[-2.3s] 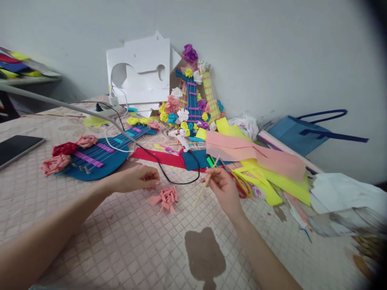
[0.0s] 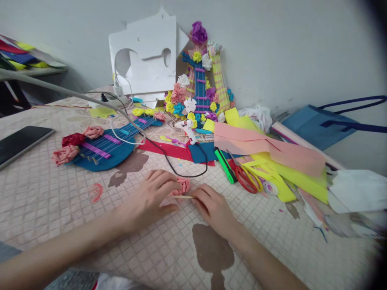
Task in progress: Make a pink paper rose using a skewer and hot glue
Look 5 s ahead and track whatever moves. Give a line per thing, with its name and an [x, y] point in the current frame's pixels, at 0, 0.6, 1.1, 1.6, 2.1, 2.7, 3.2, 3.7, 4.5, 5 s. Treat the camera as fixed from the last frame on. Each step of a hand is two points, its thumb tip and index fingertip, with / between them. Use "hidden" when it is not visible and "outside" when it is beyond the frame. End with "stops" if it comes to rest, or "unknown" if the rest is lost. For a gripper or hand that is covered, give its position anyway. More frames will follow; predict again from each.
left hand: [178, 201]/[180, 192] [179, 200]/[181, 201] [178, 198]/[180, 203] [179, 198]/[181, 202] [178, 198]/[182, 198] [176, 199]/[184, 200] [178, 203]/[186, 204] [176, 198]/[182, 198] [172, 197]/[184, 197] [172, 197]/[180, 196]
right hand: [195, 200]/[188, 198] [192, 201]/[189, 202] [191, 202]/[187, 202] stops

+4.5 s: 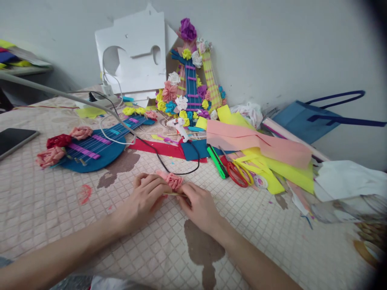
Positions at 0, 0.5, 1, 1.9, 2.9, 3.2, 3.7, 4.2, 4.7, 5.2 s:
left hand: [163, 195]/[175, 194] [163, 195]/[171, 194] [163, 194]/[170, 193] [164, 196]/[160, 198] [165, 196]/[162, 197] [162, 197]/[165, 195] [161, 196]/[164, 197] [164, 199]/[169, 196] [163, 199]/[167, 199] [162, 200]/[168, 200]
right hand: [180, 196]/[177, 196] [181, 197]/[178, 198] [177, 196]/[174, 196] [179, 196]/[174, 195] [172, 198]/[170, 198] [173, 198]/[169, 197] [176, 199]/[170, 198] [174, 199]/[170, 199] stops

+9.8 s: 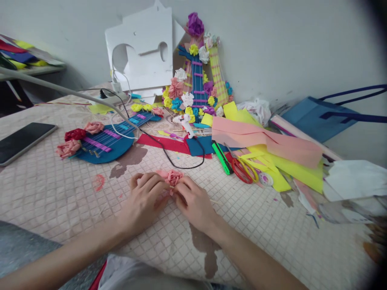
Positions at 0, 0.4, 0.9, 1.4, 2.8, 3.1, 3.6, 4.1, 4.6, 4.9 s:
pink paper rose: [174, 178] [174, 178] [174, 180] [175, 182] [176, 183] stops
wooden skewer: [174, 188] [177, 190] [178, 194] [177, 196] [179, 197] [180, 199] [178, 200] [182, 200] [218, 202] [218, 200]
left hand: [168, 192]/[170, 191] [169, 192]/[171, 194] [168, 194]/[173, 192] [169, 196]/[173, 196] [173, 197]/[176, 199] [172, 198]/[175, 200] [170, 200]/[173, 200] stops
right hand: [178, 194]/[173, 195] [181, 193]/[174, 192] [177, 197]/[175, 195] [177, 197]/[175, 197] [180, 199]/[178, 202] [179, 200]/[178, 202] [179, 200]/[177, 203] [178, 200]/[176, 198] [176, 200]/[177, 202] [176, 201]/[175, 203]

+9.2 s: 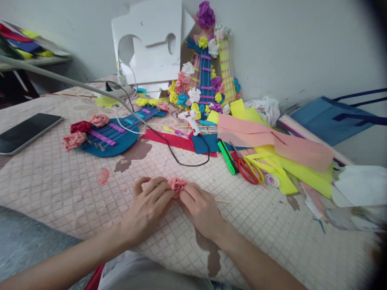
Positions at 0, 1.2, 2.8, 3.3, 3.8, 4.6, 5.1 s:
pink paper rose: [178, 186] [175, 181] [170, 178] stops
wooden skewer: [219, 201] [224, 168] [208, 163] stops
white hot glue gun: [190, 118] [190, 118] hidden [190, 189] [189, 189] [191, 194] [192, 188]
left hand: [171, 196]/[177, 195] [167, 185]/[170, 190] [159, 179]/[164, 185] stops
right hand: [181, 197]/[179, 202] [229, 179]/[228, 178] unknown

